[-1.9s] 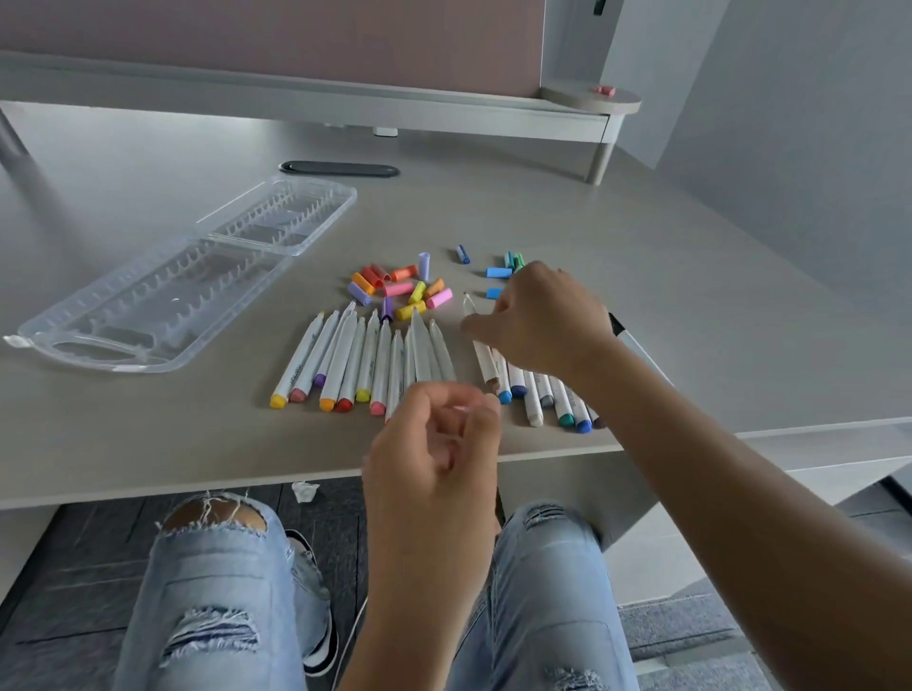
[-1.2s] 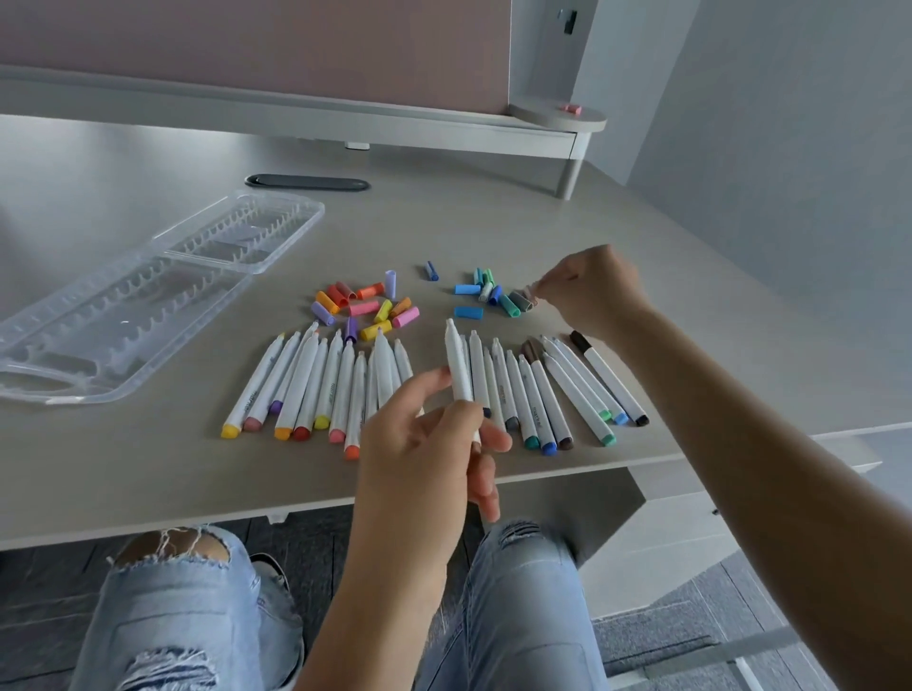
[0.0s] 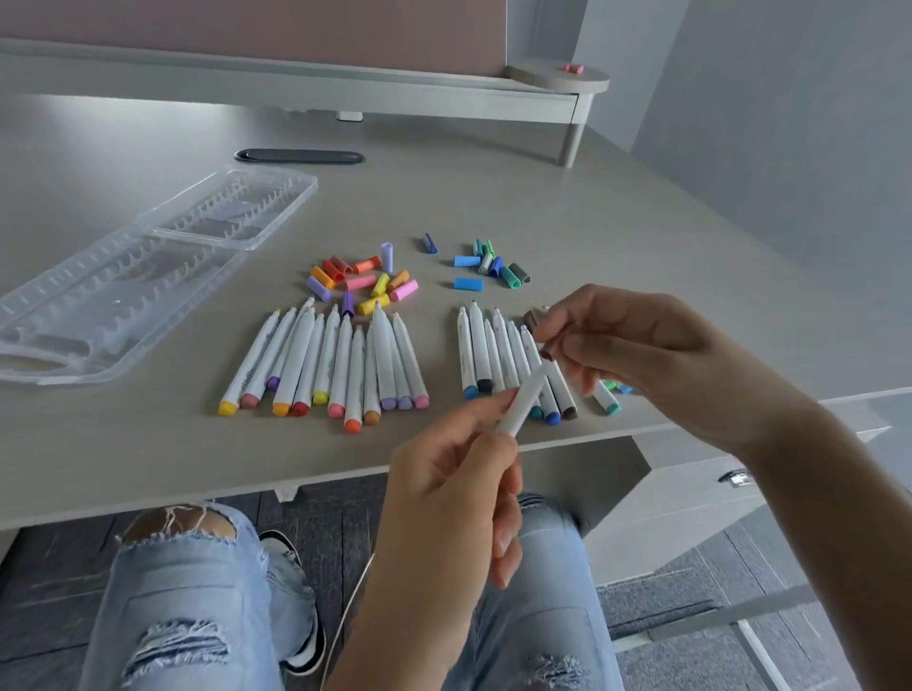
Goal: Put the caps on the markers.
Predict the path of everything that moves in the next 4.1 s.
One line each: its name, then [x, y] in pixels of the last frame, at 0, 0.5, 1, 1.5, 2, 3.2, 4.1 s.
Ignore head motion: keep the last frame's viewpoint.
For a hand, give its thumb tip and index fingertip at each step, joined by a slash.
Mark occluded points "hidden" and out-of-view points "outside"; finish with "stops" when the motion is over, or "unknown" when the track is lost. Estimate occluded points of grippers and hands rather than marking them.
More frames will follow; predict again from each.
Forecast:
white marker with light brown end: [514, 415] [568, 463] [615, 453] [653, 356] hidden hidden hidden
light brown cap: [549, 350] [588, 406] [620, 405] [632, 301] hidden hidden hidden
white marker with grey end: [504, 350] [504, 350] [504, 350] [504, 350] [504, 350] [475, 347] [478, 376]
left hand: [507, 443]/[550, 403] [557, 485]/[601, 464] [601, 479]/[644, 459] [639, 458]/[648, 470] [521, 436]/[559, 451] [483, 353]/[497, 346] [484, 380]/[497, 340]
right hand: [576, 349]/[546, 348] [605, 394]/[582, 369] [640, 395]/[627, 386] [642, 289]/[618, 288] [539, 314]/[542, 320] [495, 263]/[489, 277] [536, 263]/[533, 269]

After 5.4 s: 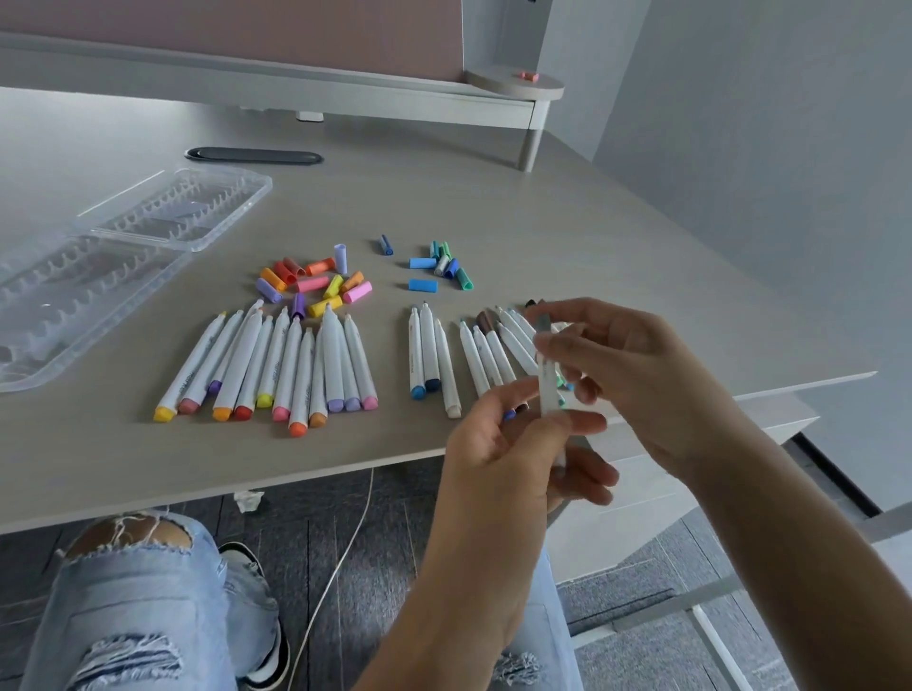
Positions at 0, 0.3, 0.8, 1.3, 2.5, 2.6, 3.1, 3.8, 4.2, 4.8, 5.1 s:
white marker with grey end: [550, 396] [575, 336] hidden hidden hidden hidden hidden hidden hidden hidden hidden
dark grey cap: [543, 325] [541, 285] hidden hidden hidden hidden hidden hidden hidden hidden [540, 311]
white marker with pale grey end: [446, 369] [446, 369] [446, 369] [446, 369] [409, 362] [409, 363] [405, 358] [392, 354] [446, 372] [504, 411] [558, 422]
pale grey cap: [442, 264] [442, 264] [442, 264] hidden hidden [446, 259] [444, 257] [470, 263] [494, 268] [516, 342] [550, 342]
left hand: [562, 420]/[563, 392] [543, 432]/[553, 418] [444, 421]/[476, 418] [379, 417]/[411, 417] [420, 383]/[436, 374] [423, 383]/[436, 375] [422, 380]/[435, 372] [411, 380]/[430, 371] [451, 406]/[487, 391] [505, 439]/[550, 428] [554, 451]/[595, 474]
right hand: [549, 330]/[534, 314] [540, 286]/[541, 264] [470, 319]/[480, 325] [433, 310]/[455, 301] [441, 266]/[444, 253] [439, 267]/[444, 253] [428, 266]/[440, 253] [465, 226]/[455, 228] [487, 241]/[475, 280] [516, 313]/[497, 367] [542, 357]/[521, 411]

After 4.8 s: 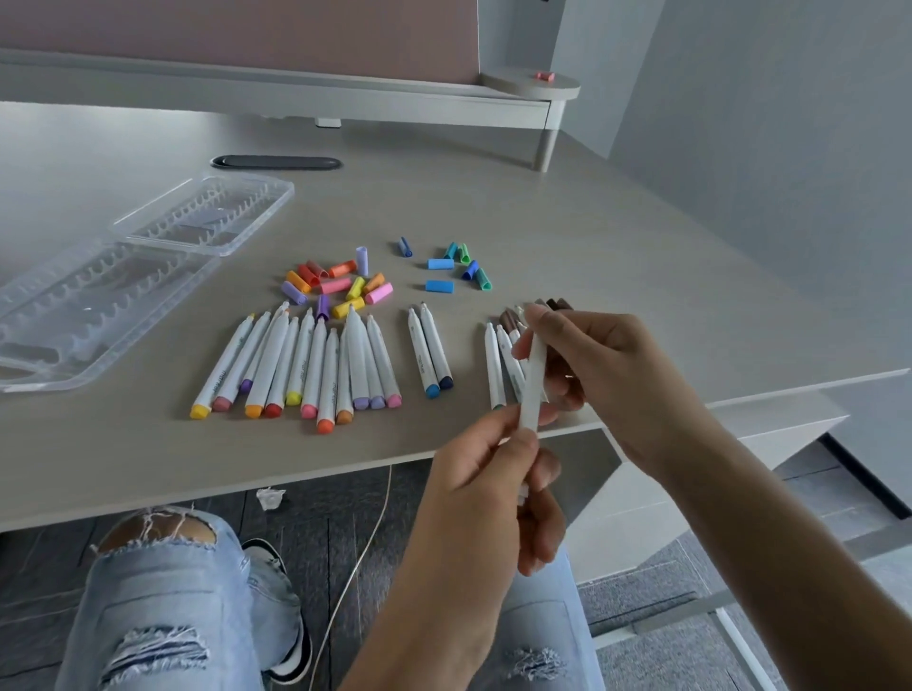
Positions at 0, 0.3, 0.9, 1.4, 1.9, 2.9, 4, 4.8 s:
white marker with pale grey end: [530, 406] [591, 419] [637, 320] [610, 308] [572, 291] hidden hidden hidden
pale grey cap: [539, 339] [574, 340] [600, 292] [583, 290] [564, 289] hidden hidden hidden
white marker with navy end: [435, 346] [435, 346] [435, 346] [435, 346] [432, 338] [422, 300] [435, 325] [458, 374]
navy cap: [405, 246] [405, 246] [405, 246] [405, 246] [405, 246] [405, 246] [448, 264] [460, 301]
left hand: [530, 435]/[575, 424] [578, 447]/[621, 469] [507, 426]/[541, 443] [415, 416]/[445, 424] [379, 368]/[408, 376] [432, 306]/[428, 283] [433, 332]/[457, 323] [456, 363]/[485, 343]
right hand: [538, 310]/[520, 365] [566, 353]/[545, 407] [621, 323]/[617, 323] [533, 303]/[522, 305] [438, 302]/[458, 297] [486, 238]/[474, 248] [469, 269]/[442, 267] [474, 293]/[460, 293]

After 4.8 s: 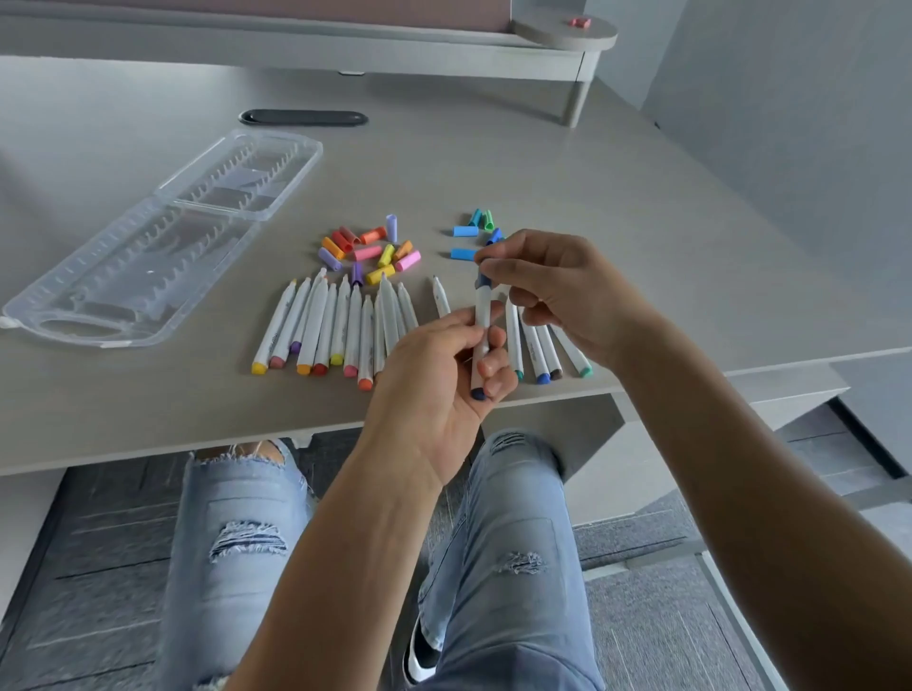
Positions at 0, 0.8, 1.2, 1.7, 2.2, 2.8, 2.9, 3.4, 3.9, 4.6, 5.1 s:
white marker with royal blue end: [531, 339] [531, 339] [531, 339] [528, 338] [511, 304] [465, 288] [457, 291] [479, 294] [492, 312] [533, 339] [550, 335]
royal blue cap: [494, 237] [494, 237] [494, 237] [494, 237] [494, 237] [497, 229] [497, 228] [506, 223] [504, 270] [530, 285] [530, 278]
left hand: [480, 335]/[507, 318] [420, 326]/[453, 328] [458, 348]/[488, 351] [420, 387]/[447, 387] [534, 354]/[498, 326] [459, 308]/[482, 282] [451, 308]/[476, 286] [474, 316]/[498, 310] [490, 336]/[503, 331] [543, 370]/[546, 361] [458, 297]/[450, 289]
right hand: [498, 269]/[485, 268] [543, 253]/[536, 258] [581, 314]/[579, 318] [542, 333]/[566, 334] [515, 325]/[534, 348] [494, 239]/[513, 243] [493, 240]/[505, 237] [503, 221]/[505, 219] [498, 258]/[509, 266] [531, 292]/[534, 291] [516, 286]/[531, 275]

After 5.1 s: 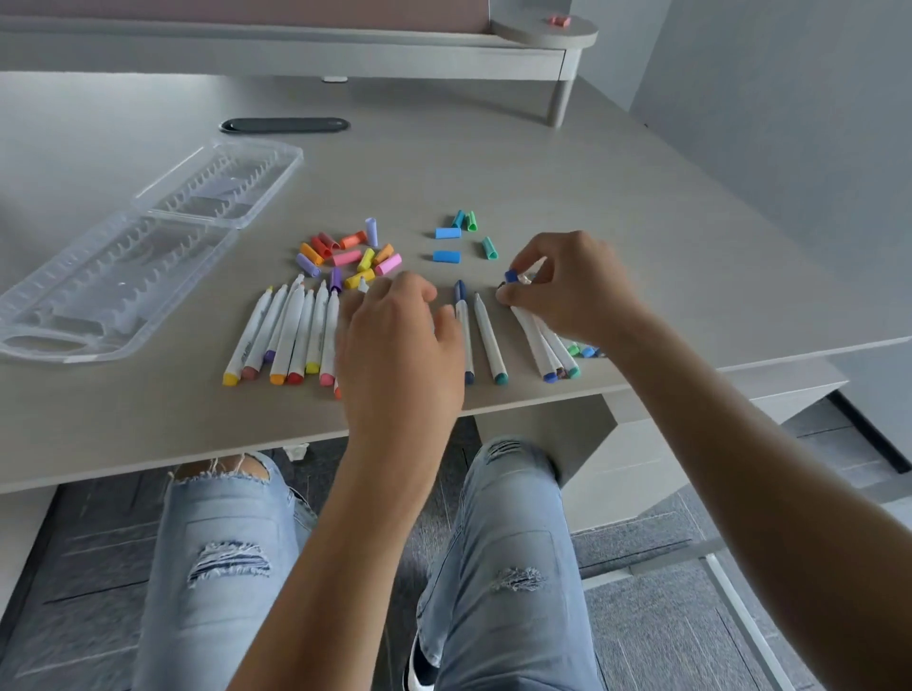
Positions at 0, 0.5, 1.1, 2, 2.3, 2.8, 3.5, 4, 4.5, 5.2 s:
royal blue cap: [512, 278] [491, 306] stops
white marker with cyan-blue end: [429, 296] [434, 285] [429, 283] [476, 302] [479, 301] [468, 300] [452, 332] stops
cyan-blue cap: [446, 256] [446, 256] [442, 245] [485, 255] [490, 265] [465, 275] [445, 301] stops
white marker with light blue end: hidden hidden hidden hidden hidden [565, 317] [565, 317] [535, 283] [462, 292] [406, 291]
left hand: [434, 299]/[426, 292] [430, 314]/[418, 318] [438, 293]/[443, 292] [475, 327]/[491, 296] [476, 314]/[496, 298] [472, 296]/[458, 269] [468, 311]/[444, 292] [502, 298]/[479, 278] [482, 314]/[463, 275] [417, 318]/[416, 271]
right hand: [498, 287]/[514, 276] [504, 247]/[505, 251] [452, 244]/[448, 238] [497, 250]/[485, 246] [501, 249]/[492, 249] [558, 234]/[546, 238] [575, 305]/[584, 313] [528, 277]/[549, 302] [475, 243]/[478, 255] [450, 237]/[440, 236]

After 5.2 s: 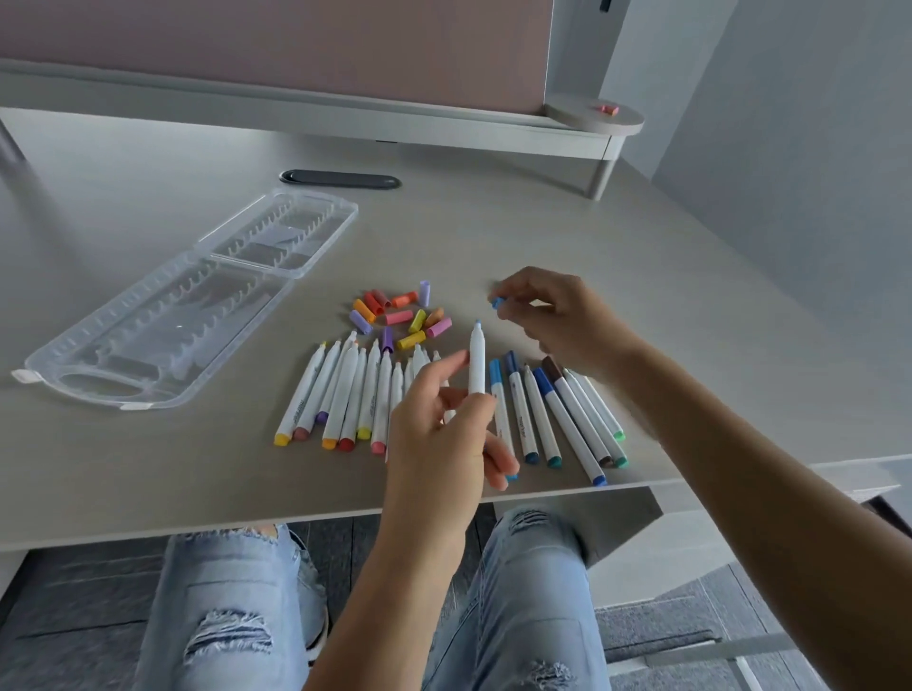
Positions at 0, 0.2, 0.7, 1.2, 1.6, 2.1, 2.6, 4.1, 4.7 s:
white marker with light blue end: [477, 370] [498, 371] [516, 389] [576, 404] [624, 428] [670, 393] [622, 415] [620, 406] [620, 406]
light blue cap: [497, 302] [524, 319] [534, 340] [577, 351] [623, 371] [661, 338] [594, 349] [592, 360] [592, 360]
white marker with light green end: [598, 403] [598, 403] [598, 403] [598, 403] [598, 403] [598, 403] [598, 403] [527, 355] [509, 344]
light green cap: [519, 288] [519, 288] [519, 288] [519, 288] [519, 288] [519, 288] [519, 288] [519, 288] [527, 270]
left hand: [482, 396]/[484, 348] [493, 403]/[507, 359] [499, 420]/[522, 377] [562, 433]/[589, 403] [613, 459]/[642, 430] [627, 452]/[646, 455] [517, 432]/[546, 438] [555, 364]/[534, 332] [537, 349]/[514, 309]
right hand: [506, 308]/[497, 306] [536, 328]/[511, 326] [552, 347]/[520, 346] [591, 362]/[571, 345] [638, 382]/[618, 364] [657, 334]/[648, 330] [593, 350]/[596, 342] [543, 288]/[541, 303] [515, 285]/[525, 270]

